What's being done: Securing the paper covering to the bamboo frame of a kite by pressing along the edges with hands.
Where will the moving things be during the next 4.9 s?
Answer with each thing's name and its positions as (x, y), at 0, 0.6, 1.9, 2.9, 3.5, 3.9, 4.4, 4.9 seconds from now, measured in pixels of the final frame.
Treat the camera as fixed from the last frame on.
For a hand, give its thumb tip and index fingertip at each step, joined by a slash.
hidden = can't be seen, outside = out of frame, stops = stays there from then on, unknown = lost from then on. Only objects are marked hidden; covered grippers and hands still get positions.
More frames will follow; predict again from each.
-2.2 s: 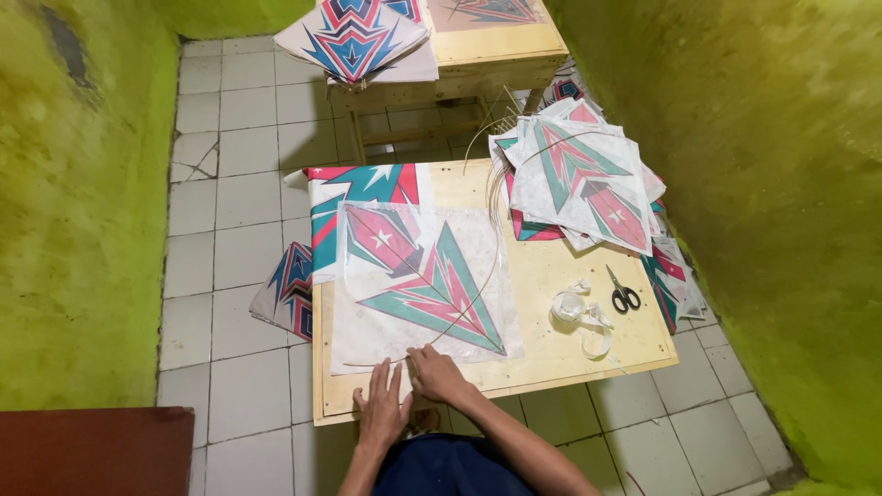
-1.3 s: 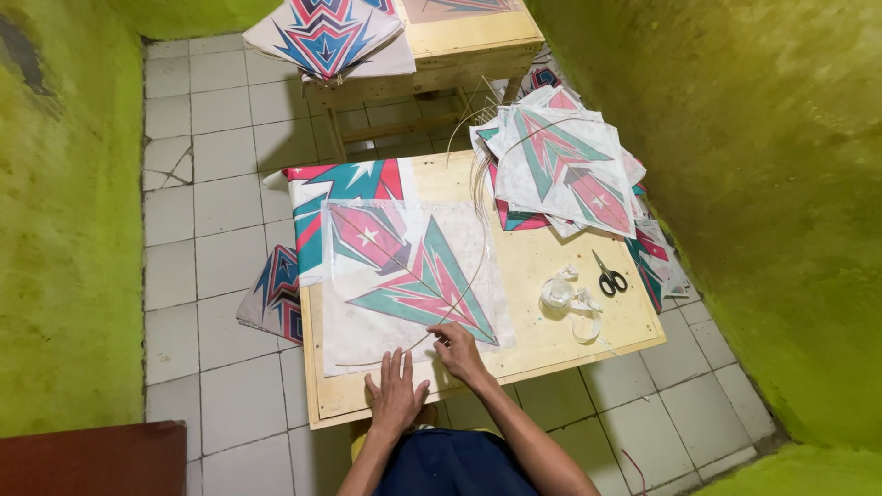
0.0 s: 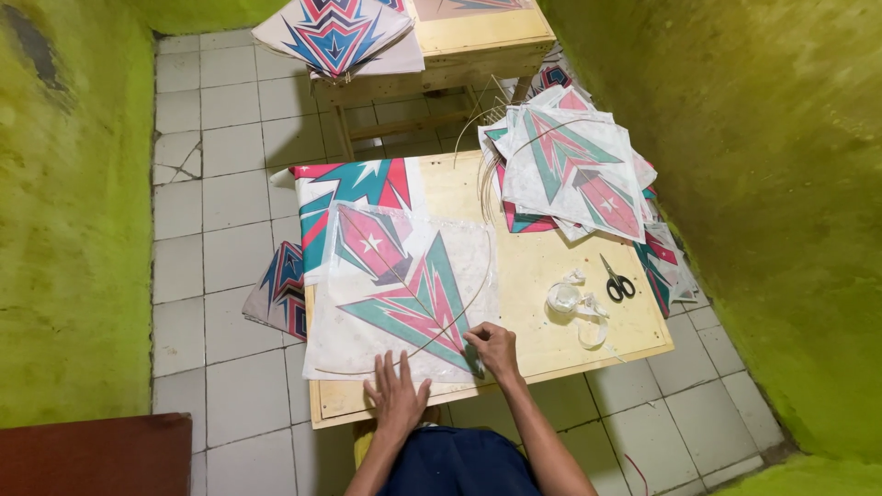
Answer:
white paper kite with teal and pink design and bamboo frame: (402, 291) (406, 291) (410, 295) (425, 294) (421, 293) (419, 295) (419, 293) (409, 296)
left hand: (428, 380)/(402, 351) (474, 358)/(445, 326) (445, 385)/(424, 342) (413, 377)/(435, 348) (427, 388)/(439, 351) (432, 384)/(440, 348) (459, 394)/(458, 351) (450, 383)/(435, 357)
right hand: (464, 335)/(466, 335) (491, 336)/(485, 343) (479, 334)/(481, 342) (469, 342)/(463, 346) (475, 345)/(471, 363) (464, 346)/(459, 343) (480, 330)/(478, 347) (465, 341)/(464, 337)

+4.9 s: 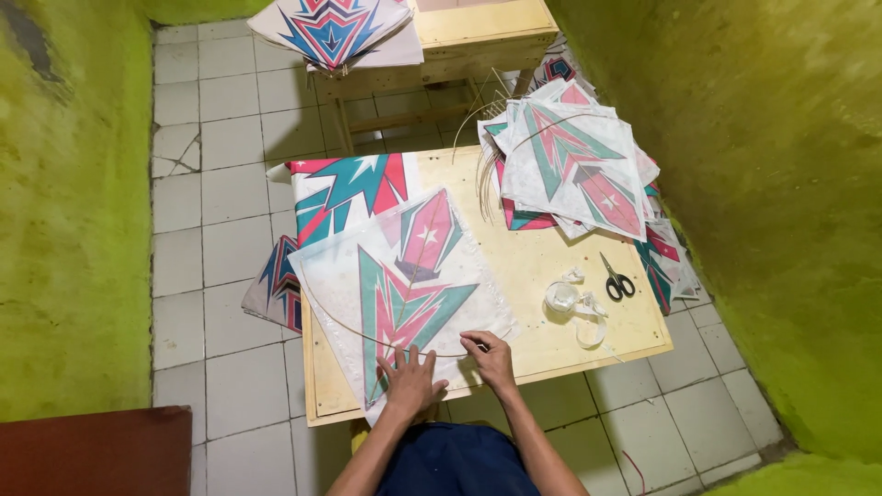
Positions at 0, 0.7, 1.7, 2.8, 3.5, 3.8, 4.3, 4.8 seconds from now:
left hand: (447, 381)/(431, 355) (435, 386)/(427, 362) (453, 406)/(452, 363) (443, 410)/(451, 367) (442, 397)/(452, 366) (447, 404)/(454, 365) (442, 387)/(453, 366) (444, 383)/(453, 368)
right hand: (462, 340)/(460, 335) (479, 340)/(478, 339) (477, 335)/(469, 331) (478, 357)/(464, 374) (476, 363)/(469, 372) (474, 366)/(468, 369) (456, 373)/(454, 359) (458, 381)/(457, 366)

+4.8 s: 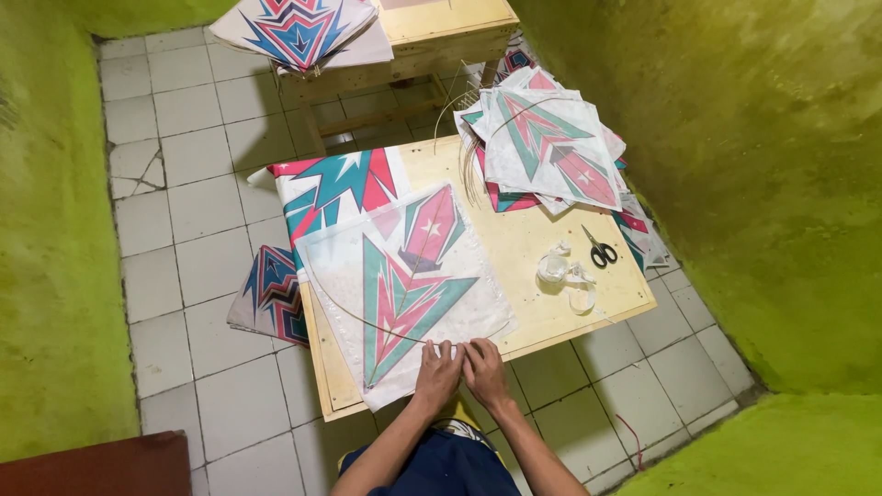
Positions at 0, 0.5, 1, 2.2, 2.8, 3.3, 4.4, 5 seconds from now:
left hand: (452, 361)/(460, 345) (453, 362)/(459, 346) (459, 365)/(459, 346) (478, 396)/(461, 345) (475, 394)/(460, 347) (470, 393)/(459, 347) (456, 381)/(456, 348) (453, 377)/(450, 345)
right hand: (465, 356)/(463, 343) (466, 367)/(461, 344) (471, 367)/(462, 344) (469, 365)/(461, 346) (471, 373)/(462, 346) (472, 372)/(462, 347) (459, 365)/(459, 348) (453, 364)/(458, 354)

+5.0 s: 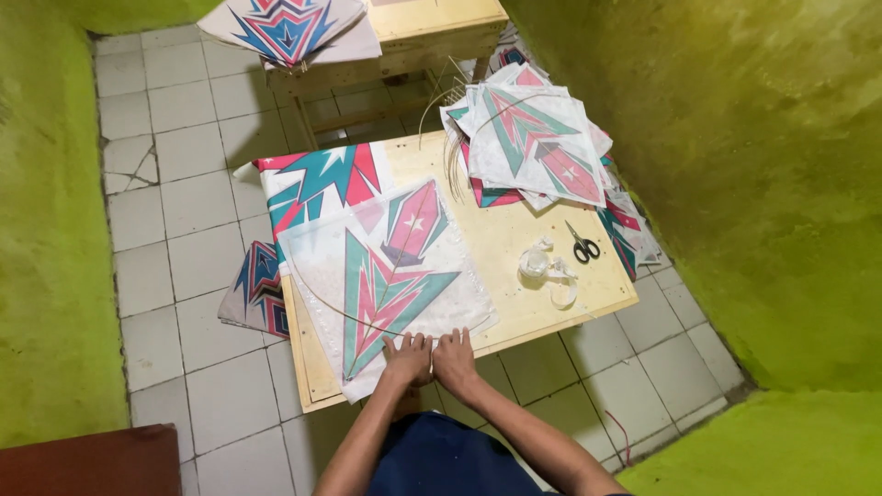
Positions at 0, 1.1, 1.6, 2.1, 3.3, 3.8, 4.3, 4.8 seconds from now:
left hand: (433, 369)/(431, 338) (427, 381)/(420, 339) (438, 368)/(438, 331) (441, 362)/(440, 340) (445, 365)/(436, 341) (451, 357)/(443, 344) (439, 364)/(437, 348) (435, 367)/(436, 346)
right hand: (435, 356)/(440, 347) (455, 359)/(446, 337) (448, 363)/(443, 333) (451, 365)/(443, 337) (447, 355)/(446, 346) (455, 362)/(448, 341) (446, 361)/(441, 341) (467, 349)/(460, 330)

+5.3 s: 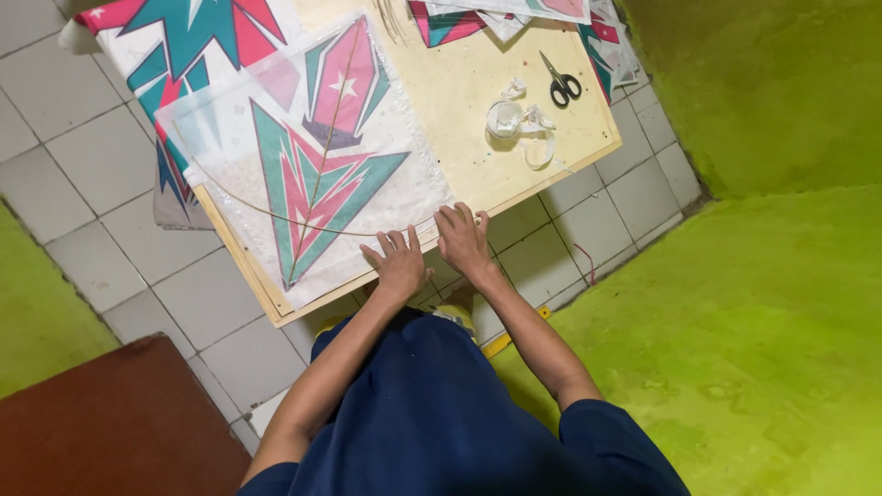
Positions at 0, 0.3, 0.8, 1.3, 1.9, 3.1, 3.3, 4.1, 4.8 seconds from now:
left hand: (426, 271)/(408, 228) (441, 279)/(420, 233) (448, 249)/(431, 219) (449, 247)/(432, 219) (451, 251)/(432, 222) (299, 238)/(294, 228) (300, 239)/(297, 229) (301, 242)/(285, 223) (315, 230)/(282, 225)
right hand: (445, 234)/(434, 215) (446, 238)/(435, 216) (452, 235)/(436, 215) (453, 234)/(433, 216) (452, 228)/(436, 219) (441, 230)/(444, 193) (437, 223)/(454, 198) (408, 228)/(412, 226) (406, 241)/(406, 232)

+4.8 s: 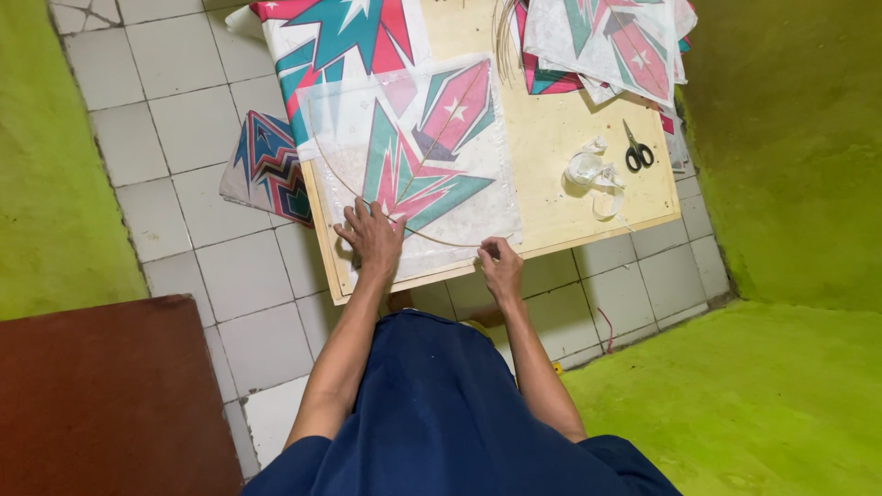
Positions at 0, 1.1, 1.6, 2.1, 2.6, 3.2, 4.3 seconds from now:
white paper kite with teal and pink design and bamboo frame: (415, 169) (445, 214) stops
left hand: (404, 221)/(377, 210) (408, 248)/(395, 220) (438, 262)/(421, 225) (435, 262)/(426, 222) (434, 248)/(424, 226) (434, 248)/(422, 229) (434, 270)/(423, 225)
right hand: (479, 252)/(482, 243) (461, 247)/(465, 242) (434, 233)/(431, 218) stops

